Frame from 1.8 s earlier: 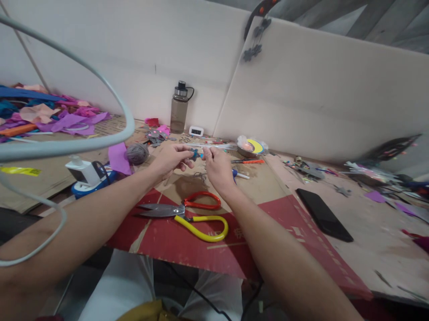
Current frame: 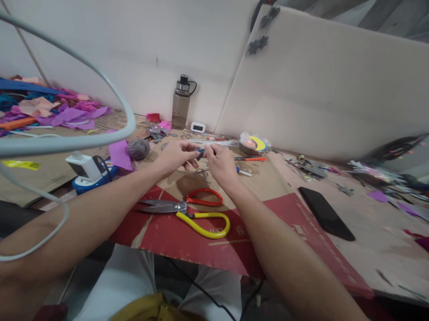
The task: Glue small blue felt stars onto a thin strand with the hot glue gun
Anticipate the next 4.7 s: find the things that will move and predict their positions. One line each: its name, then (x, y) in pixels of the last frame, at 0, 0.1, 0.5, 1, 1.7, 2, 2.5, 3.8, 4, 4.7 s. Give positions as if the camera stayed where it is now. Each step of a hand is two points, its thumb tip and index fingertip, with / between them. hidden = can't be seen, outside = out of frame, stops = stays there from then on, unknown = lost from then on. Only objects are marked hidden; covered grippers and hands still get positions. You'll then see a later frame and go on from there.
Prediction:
left hand: (203, 155)/(204, 153) (203, 155)/(204, 153) (205, 158)/(207, 152) (203, 154)/(200, 158) (202, 152)/(204, 150) (203, 154)/(204, 149) (203, 151)/(202, 153) (201, 149)/(196, 151) (199, 147)/(195, 148) (201, 147)/(198, 147)

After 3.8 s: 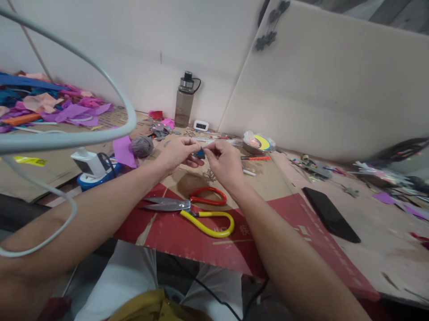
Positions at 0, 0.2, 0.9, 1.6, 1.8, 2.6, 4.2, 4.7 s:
thin strand with blue-gray felt stars: (200, 153) (199, 151) (203, 151) (204, 153) (201, 153) (198, 141) (194, 140) (190, 143)
blue hot glue gun: (243, 169) (243, 169) (243, 169) (243, 169) (243, 169) (243, 169) (233, 163) (245, 129)
left hand: (205, 147)/(200, 149) (204, 145)/(199, 146) (206, 145)/(203, 145) (207, 149)/(205, 150) (204, 148)/(202, 151) (200, 141)/(196, 141) (198, 140)/(192, 143) (193, 143)/(189, 146)
right hand: (207, 150)/(204, 152) (207, 149)/(206, 150) (207, 146)/(209, 147) (207, 149)/(208, 151) (206, 150)/(206, 152) (201, 149)/(202, 154) (235, 171)/(239, 174) (237, 139)/(238, 142)

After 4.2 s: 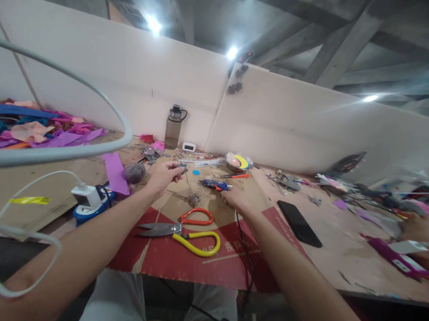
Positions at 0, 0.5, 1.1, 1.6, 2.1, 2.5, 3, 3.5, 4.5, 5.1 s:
blue hot glue gun: (219, 185) (225, 159) (211, 169) (209, 172) (209, 173) (208, 173) (200, 180) (219, 181) stops
right hand: (221, 192)/(224, 195) (219, 167)/(221, 168) (209, 183)/(206, 174) (208, 186)/(205, 176) (207, 186)/(205, 177) (206, 186)/(204, 177) (206, 195)/(199, 179) (221, 183)/(227, 189) (188, 163)/(186, 166) (192, 165)/(192, 160)

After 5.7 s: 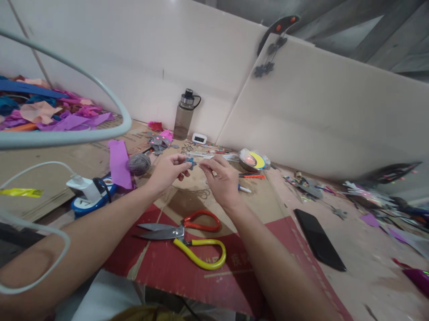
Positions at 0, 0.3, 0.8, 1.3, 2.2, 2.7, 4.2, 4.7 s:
thin strand with blue-gray felt stars: (191, 162) (191, 162) (192, 163) (193, 165) (193, 165) (194, 167) (198, 171) (194, 170)
left hand: (195, 164)/(191, 164) (196, 164)/(192, 164) (197, 164)/(192, 164) (199, 166)/(196, 164) (198, 165)/(193, 164) (199, 167)/(196, 164) (201, 170)/(198, 171) (194, 169)/(192, 169)
right hand: (202, 165)/(197, 164) (204, 164)/(199, 158) (203, 164)/(200, 165) (200, 163)/(198, 168) (203, 166)/(199, 166) (203, 163)/(202, 166) (199, 162)/(201, 177) (197, 167)/(196, 167)

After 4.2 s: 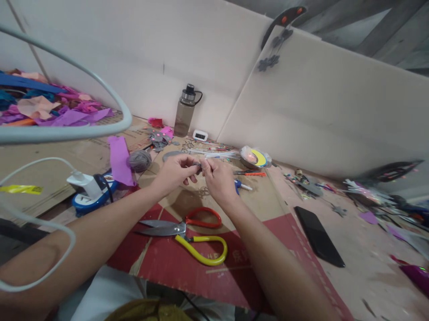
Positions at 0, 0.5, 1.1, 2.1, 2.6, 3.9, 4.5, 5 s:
left hand: (203, 167)/(199, 168) (196, 166)/(194, 166) (202, 166)/(199, 167) (200, 168)/(196, 167) (200, 167)/(199, 171) (202, 166)/(197, 168) (200, 160)/(196, 163) (195, 155)/(194, 159)
right hand: (201, 158)/(203, 174) (198, 163)/(197, 164) (202, 162)/(203, 167) (200, 165)/(200, 165) (202, 167)/(203, 167) (200, 166)/(201, 163) (201, 162)/(202, 167) (203, 161)/(204, 166)

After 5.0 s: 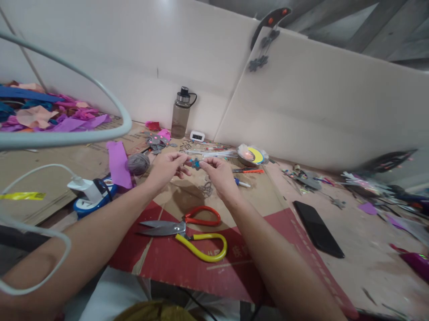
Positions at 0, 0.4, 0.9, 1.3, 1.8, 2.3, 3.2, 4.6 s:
thin strand with blue-gray felt stars: (195, 164) (198, 165) (190, 181) (198, 186) (202, 189) stops
left hand: (191, 156)/(191, 160) (169, 149)/(169, 153) (193, 160)/(189, 162) (194, 162)/(192, 166) (197, 166)/(194, 167) (199, 170)/(194, 169) (201, 166)/(196, 169) (200, 165)/(194, 162)
right hand: (200, 161)/(201, 166) (201, 162)/(205, 167) (193, 179)/(192, 182) (197, 169)/(193, 165) (196, 167)/(196, 168) (195, 171)/(199, 174) (196, 164)/(199, 167) (196, 167)/(196, 169)

